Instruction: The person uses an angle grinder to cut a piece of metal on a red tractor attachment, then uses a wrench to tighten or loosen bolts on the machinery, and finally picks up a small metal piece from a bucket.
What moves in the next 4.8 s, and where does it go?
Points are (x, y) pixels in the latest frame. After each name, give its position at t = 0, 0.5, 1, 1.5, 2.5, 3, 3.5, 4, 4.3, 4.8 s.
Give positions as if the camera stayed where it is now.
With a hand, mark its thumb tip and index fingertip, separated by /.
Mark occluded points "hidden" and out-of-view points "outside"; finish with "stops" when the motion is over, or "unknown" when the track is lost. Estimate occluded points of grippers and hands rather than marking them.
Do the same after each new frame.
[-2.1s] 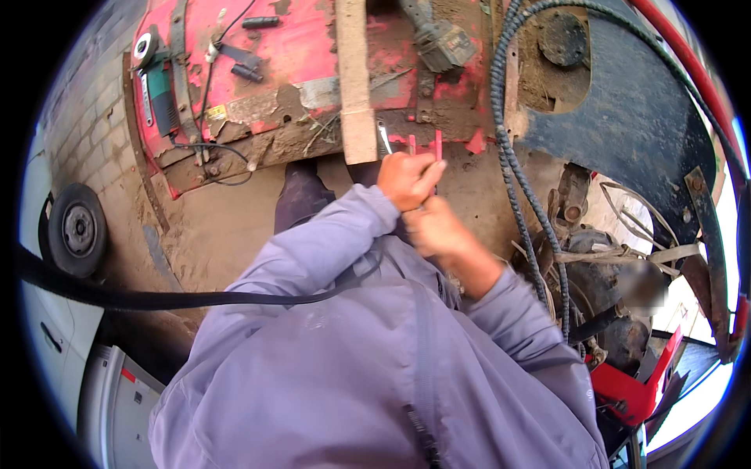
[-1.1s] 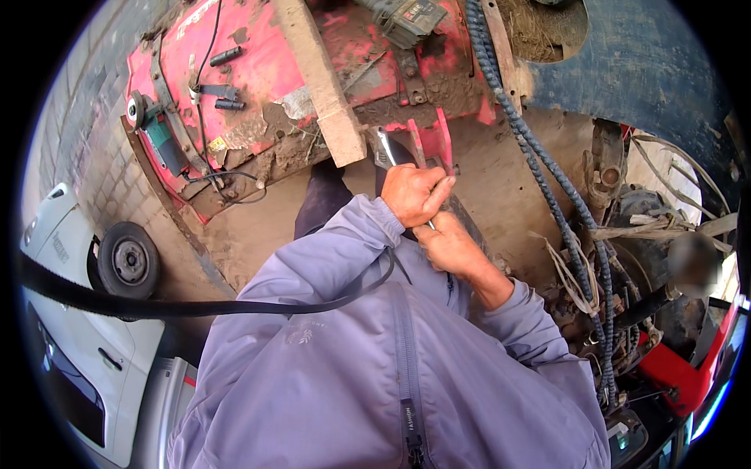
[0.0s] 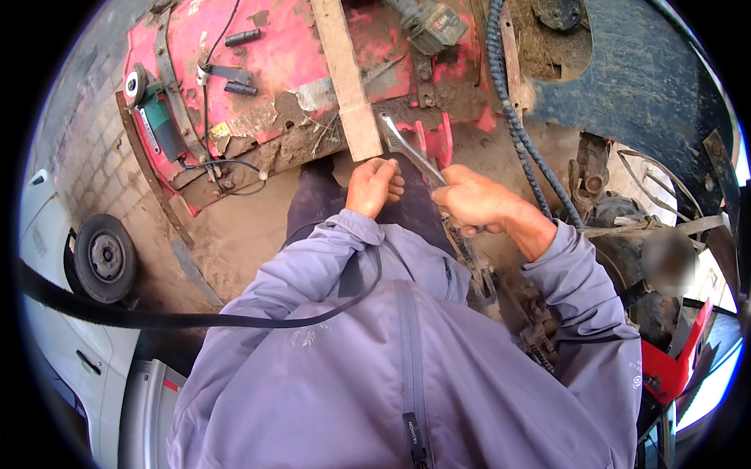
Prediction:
large silver adjustable wrench: (429, 171) (419, 180) (424, 174) (418, 178) (420, 179) (411, 179) (403, 183) (405, 188) (411, 189) (406, 185)
left hand: (391, 160)/(397, 172) (419, 151)/(428, 168) (419, 156)/(424, 166) (416, 158)/(424, 170) (416, 150)/(422, 169) (411, 150)/(415, 167) (402, 148)/(394, 171) (413, 161)/(405, 152) (419, 172)/(413, 164) (403, 180)/(414, 171)
right hand: (433, 198)/(442, 209) (426, 211)/(425, 214) (425, 209)/(421, 213) (423, 209)/(421, 213) (422, 205)/(419, 210) (408, 204)/(412, 208) (405, 206)/(417, 209) (405, 204)/(417, 202) (407, 208)/(425, 206) (400, 210)/(421, 201)

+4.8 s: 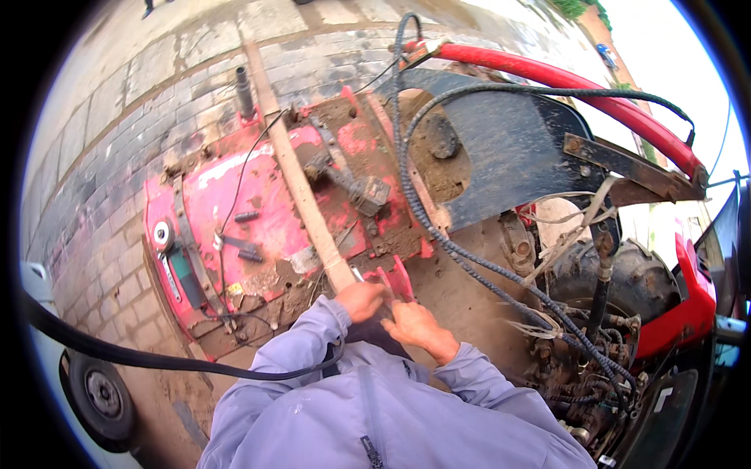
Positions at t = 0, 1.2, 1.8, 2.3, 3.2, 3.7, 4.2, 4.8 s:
large silver adjustable wrench: (384, 306) (398, 289) (397, 286) (413, 298) (365, 320) (369, 316) (364, 311) (361, 316)
left hand: (380, 303)/(386, 296) (346, 318)/(346, 320) (357, 317)/(356, 320) (390, 306)/(388, 318) (370, 325)/(368, 324) (383, 329)/(379, 330) (391, 337)/(387, 343) (386, 341)/(385, 348)
right hand: (385, 323)/(397, 314) (414, 300)/(415, 301) (418, 296)/(420, 295) (437, 315)/(434, 320) (374, 304)/(370, 314) (365, 298)/(361, 306) (361, 290)/(355, 298) (359, 296)/(353, 303)

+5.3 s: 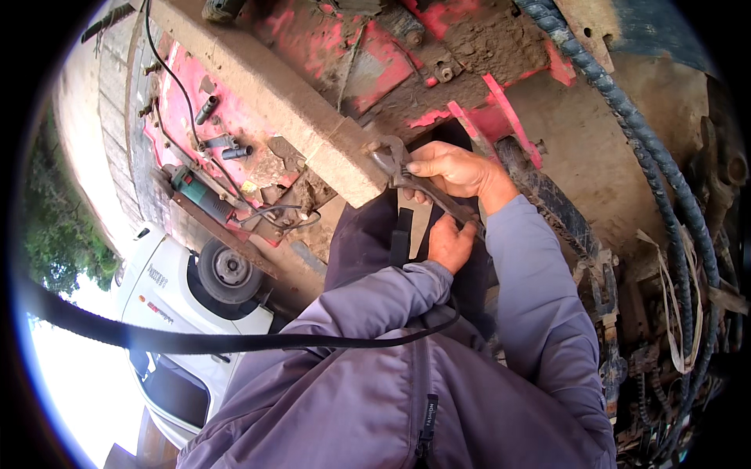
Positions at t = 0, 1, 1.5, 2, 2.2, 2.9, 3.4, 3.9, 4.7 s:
large silver adjustable wrench: (427, 188) (419, 183) (418, 183) (417, 184) (418, 184) (415, 181) (420, 184) (433, 176) (439, 165)
left hand: (472, 223)/(470, 220) (470, 215)/(466, 215) (477, 213)/(469, 198) (475, 212)/(476, 208) (476, 215)/(473, 209) (488, 209)/(480, 189) (480, 215)/(475, 188) (481, 209)/(477, 203) (471, 176)/(457, 189)
right hand: (409, 164)/(403, 180) (400, 162)/(402, 179) (400, 161)/(400, 178) (402, 161)/(401, 177) (404, 160)/(401, 177) (402, 157)/(399, 177) (411, 162)/(417, 176) (475, 174)/(457, 192) (457, 204)/(462, 201)

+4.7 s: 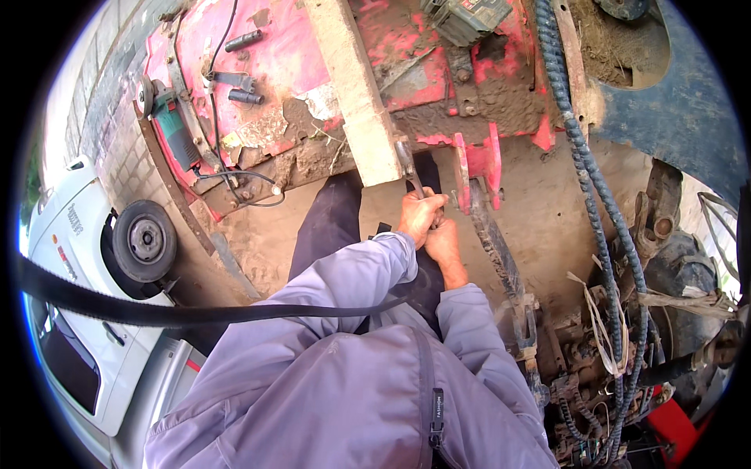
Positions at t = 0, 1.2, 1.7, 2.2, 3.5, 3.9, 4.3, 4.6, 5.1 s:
large silver adjustable wrench: (417, 184) (421, 182) (421, 183) (421, 184) (453, 207) (460, 219) (398, 255) (347, 262) (346, 258)
left hand: (446, 198)/(433, 205) (444, 203)/(439, 206) (443, 204)/(438, 207) (446, 210)/(441, 210) (430, 238)/(429, 222) (373, 251)/(380, 239) (299, 264)/(305, 256) (264, 267)/(268, 260) (250, 272)/(252, 267)
right hand: (418, 224)/(421, 224) (420, 228)/(428, 228) (422, 235)/(431, 235) (425, 237)/(433, 237) (427, 255)/(428, 256) (412, 260)/(423, 273) (349, 274)/(354, 280) (306, 280)/(309, 291) (307, 275)/(307, 283)

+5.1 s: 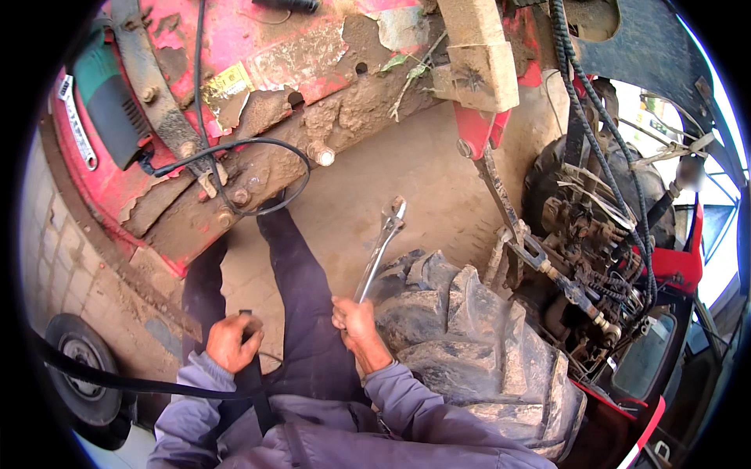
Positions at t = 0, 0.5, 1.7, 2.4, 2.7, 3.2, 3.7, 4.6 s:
large silver adjustable wrench: (379, 251) (336, 262) (331, 263) (322, 261) (361, 295) (203, 19) (141, 35) (134, 22)
left hand: (259, 336)/(255, 328) (234, 339)/(231, 330) (233, 339)/(228, 329) (230, 326)/(225, 316) (219, 323)/(215, 313) (181, 358)/(185, 354) (217, 383)/(218, 379) (107, 341)/(109, 336)
right hand: (334, 299)/(344, 308) (317, 311)/(328, 318) (319, 312)/(327, 319) (313, 306)/(320, 312) (337, 315)/(342, 319) (274, 123)/(292, 121) (242, 115)/(269, 93) (168, 306)/(185, 291)

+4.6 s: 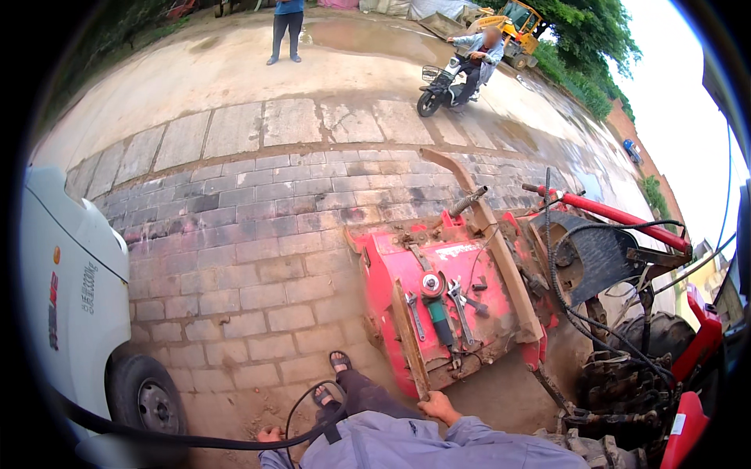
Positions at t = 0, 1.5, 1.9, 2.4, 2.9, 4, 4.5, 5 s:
left hand: (278, 428)/(279, 427) (215, 188)/(215, 192) (262, 163)/(261, 167) (301, 127)/(300, 131) (369, 97)/(368, 100) (479, 116)/(478, 117) (493, 128)/(491, 129) (527, 140)/(526, 141)
right hand: (421, 405)/(426, 404) (331, 232)/(332, 239) (368, 178)/(368, 182) (378, 168)/(377, 171) (385, 150)/(382, 154) (475, 145)/(471, 147) (533, 170)/(530, 171) (537, 167)/(535, 169)

